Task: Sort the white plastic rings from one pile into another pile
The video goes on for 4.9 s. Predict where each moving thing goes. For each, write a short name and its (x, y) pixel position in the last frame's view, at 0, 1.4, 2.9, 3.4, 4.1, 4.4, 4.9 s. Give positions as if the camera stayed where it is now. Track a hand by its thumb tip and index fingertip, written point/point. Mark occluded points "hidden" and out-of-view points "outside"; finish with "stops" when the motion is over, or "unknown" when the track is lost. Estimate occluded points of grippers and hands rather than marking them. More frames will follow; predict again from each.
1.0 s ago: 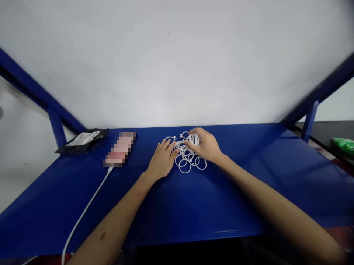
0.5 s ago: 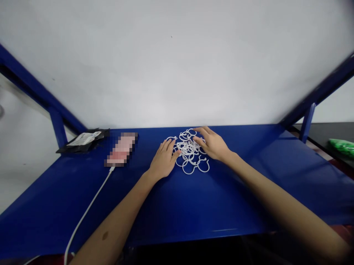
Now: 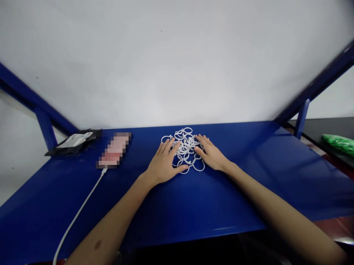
white plastic ring: (184, 169) (185, 167) (191, 162) (224, 142) stops
white plastic ring: (199, 165) (199, 165) (199, 165) (199, 165) (204, 155) (201, 137) (183, 136)
left hand: (185, 165)/(181, 142) (183, 162)/(185, 165) (186, 164)/(191, 164) (189, 172)/(195, 164) (187, 164)/(189, 161) (188, 166)/(190, 164) (189, 168)/(191, 167)
right hand: (193, 148)/(193, 136) (188, 172)/(190, 168) (192, 166)/(190, 165) (225, 140)/(225, 140) (205, 150)/(207, 153) (200, 133)/(201, 138) (183, 132)/(184, 136)

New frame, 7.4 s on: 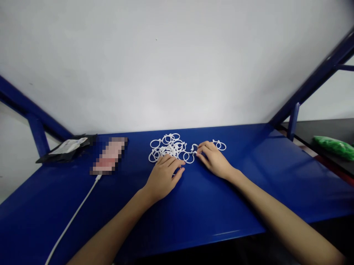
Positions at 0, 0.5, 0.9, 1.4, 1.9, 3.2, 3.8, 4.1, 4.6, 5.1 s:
white plastic ring: (196, 149) (192, 177) (194, 186) (208, 149) hidden (214, 150) stops
white plastic ring: (189, 158) (189, 158) (189, 158) (189, 158) (189, 158) (189, 182) (208, 151) (215, 148) (211, 147) (211, 147)
white plastic ring: hidden hidden hidden hidden hidden hidden (176, 168) (180, 169) (188, 164) (190, 165)
left hand: (183, 167)/(184, 166) (190, 176)/(186, 171) (192, 180)/(184, 177) (181, 165)/(181, 167) (184, 167)/(183, 169) (179, 172)/(184, 171) (181, 171)/(178, 170) (183, 173)/(180, 176) (188, 175)/(187, 172) (183, 170)/(182, 172)
right hand: (198, 154)/(197, 155) (191, 169)/(187, 174) (191, 177)/(189, 185) (208, 145)/(203, 145) (197, 157)/(195, 151) (191, 178)/(187, 180) (207, 147)/(207, 148) (209, 145)/(210, 143) (192, 162)/(194, 167) (192, 162)/(191, 162)

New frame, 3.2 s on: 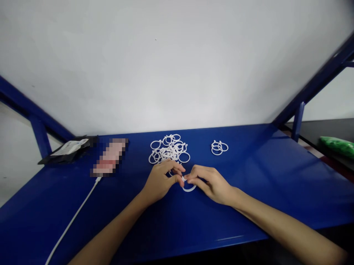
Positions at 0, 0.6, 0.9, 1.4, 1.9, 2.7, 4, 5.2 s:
white plastic ring: (189, 184) (210, 152) (216, 149) (211, 148) stops
white plastic ring: hidden (176, 169) (180, 171) (189, 166) (190, 167) (192, 179) (215, 157) (215, 157)
white plastic ring: hidden hidden hidden hidden hidden hidden (187, 169) (191, 184)
left hand: (179, 174)/(184, 173) (181, 173)/(178, 172) (184, 175)/(180, 178) (188, 177)/(187, 174) (183, 172)/(183, 174) (184, 172)/(185, 170) (182, 171)/(185, 174) (177, 173)/(182, 168)
right hand: (191, 180)/(187, 182) (207, 149)/(207, 149) (210, 146)/(211, 144) (192, 164)/(194, 168) (192, 163)/(191, 163) (189, 171)/(189, 173) (192, 172)/(187, 159) (190, 178)/(191, 181)

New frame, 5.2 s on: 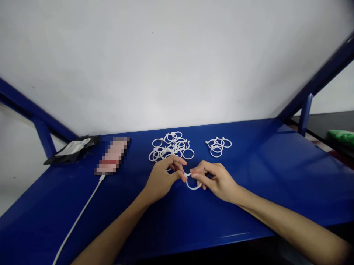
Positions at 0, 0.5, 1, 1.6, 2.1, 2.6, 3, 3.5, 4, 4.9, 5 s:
white plastic ring: (194, 182) (210, 152) (213, 152) (213, 152) (213, 152) (213, 152) hidden hidden hidden hidden hidden
white plastic ring: (188, 154) (188, 154) (189, 154) (187, 165) (190, 175) (192, 183) (198, 163) (203, 157) (208, 151) stops
white plastic ring: hidden hidden hidden (187, 169) (189, 167) (192, 166) (192, 166) (186, 161) (194, 170) (195, 178) (195, 178)
left hand: (180, 171)/(184, 165) (181, 163)/(182, 162) (182, 164)/(183, 166) (182, 162)/(184, 159) (186, 173)/(189, 168) (186, 173)/(185, 168) (190, 168)/(189, 163) (188, 168)/(187, 169) (189, 170)/(186, 166) (186, 168)/(188, 173) (186, 168)/(188, 175)
right hand: (193, 176)/(194, 179) (209, 146)/(205, 146) (191, 165)/(185, 158) (193, 177)/(188, 175) (192, 170)/(189, 165) (192, 177)/(190, 180) (199, 159)/(193, 158) (197, 158)/(196, 159) (195, 164)/(192, 164) (194, 171)/(192, 174) (194, 171)/(192, 173)

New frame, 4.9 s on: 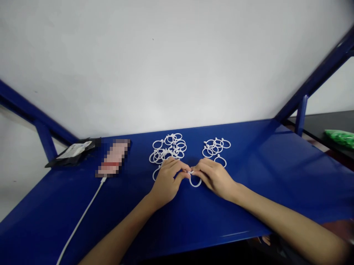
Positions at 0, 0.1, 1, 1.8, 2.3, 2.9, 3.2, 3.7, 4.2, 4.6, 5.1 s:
white plastic ring: (195, 179) (196, 179) (208, 152) (210, 152) (210, 152) (210, 152) (210, 152) (210, 152) hidden hidden hidden
white plastic ring: hidden hidden hidden (190, 165) (191, 159) (190, 161) (190, 164) (193, 179) (197, 169) (210, 145) (210, 144)
white plastic ring: hidden hidden hidden (182, 162) (183, 161) (181, 165) (182, 166) (181, 166) (181, 166) (188, 167) (195, 168)
left hand: (187, 169)/(188, 174) (187, 169)/(189, 176) (174, 159)/(176, 150) (182, 163)/(187, 160) (180, 163)/(183, 157) (182, 162)/(183, 154) (180, 159)/(179, 161) (181, 168)/(182, 169) (186, 170)/(184, 166) (187, 172)/(187, 173) (188, 172)/(191, 173)
right hand: (194, 172)/(192, 174) (194, 172)/(192, 174) (209, 148)/(204, 146) (193, 170)/(190, 170) (196, 161)/(194, 165) (196, 165)/(191, 165) (195, 173)/(190, 168) (195, 173)/(191, 176) (198, 163)/(192, 163) (215, 141)/(213, 138) (196, 163)/(193, 160)

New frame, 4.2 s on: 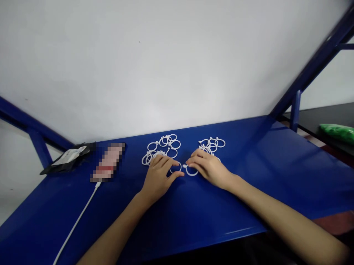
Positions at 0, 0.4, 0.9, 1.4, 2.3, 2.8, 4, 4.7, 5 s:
white plastic ring: (191, 169) (205, 145) (204, 144) (204, 144) (204, 144) (204, 144) hidden hidden hidden
white plastic ring: (175, 168) (183, 168) (188, 169) (189, 178) (187, 178) (189, 180) (205, 146) stops
white plastic ring: (172, 153) (172, 153) (172, 153) (172, 153) (172, 153) (172, 153) (177, 157) (188, 175) (187, 181)
left hand: (182, 171)/(179, 167) (181, 173)/(182, 174) (182, 173)/(186, 174) (182, 172)/(184, 171) (182, 171)/(182, 175) (184, 172)/(185, 175) (177, 162)/(178, 163) (182, 169)/(180, 162) (181, 170)/(180, 175)
right hand: (192, 163)/(187, 164) (209, 140)/(207, 137) (190, 163)/(187, 160) (188, 170)/(185, 172) (185, 172)/(182, 168) (187, 172)/(186, 176) (205, 141)/(206, 134) (189, 165)/(187, 164) (187, 175)/(185, 178)

